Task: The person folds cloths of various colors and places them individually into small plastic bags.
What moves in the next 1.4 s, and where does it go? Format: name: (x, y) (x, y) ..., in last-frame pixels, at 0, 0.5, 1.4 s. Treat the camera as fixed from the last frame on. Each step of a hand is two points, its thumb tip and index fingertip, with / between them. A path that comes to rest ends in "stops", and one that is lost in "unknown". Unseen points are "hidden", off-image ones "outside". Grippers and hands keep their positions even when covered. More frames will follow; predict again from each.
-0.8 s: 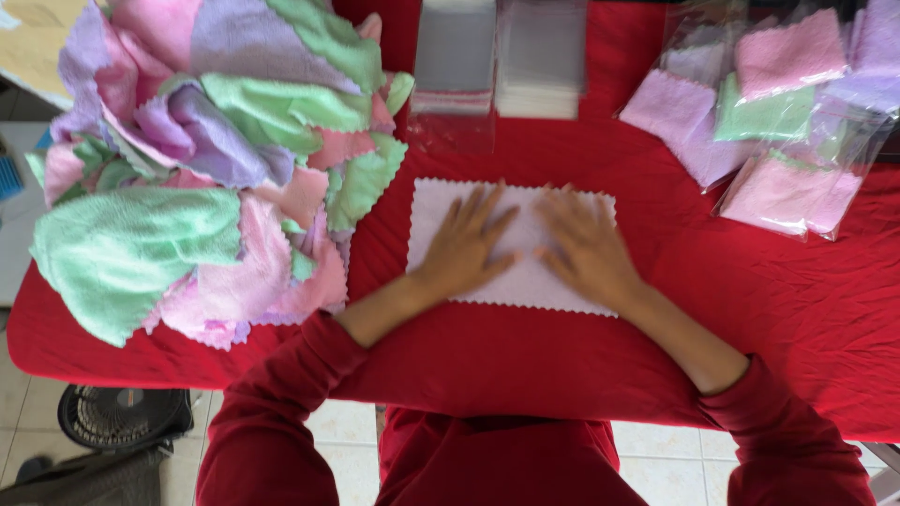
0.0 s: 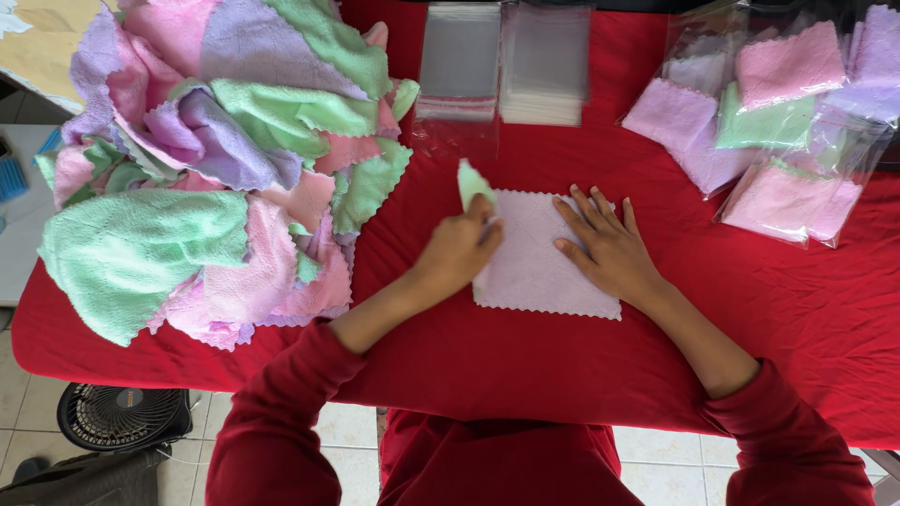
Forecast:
left hand: (507, 230)/(492, 223) (553, 250)/(545, 242) (543, 314)/(536, 219)
right hand: (556, 241)/(553, 202) (557, 243)/(556, 205) (575, 231)/(588, 233)

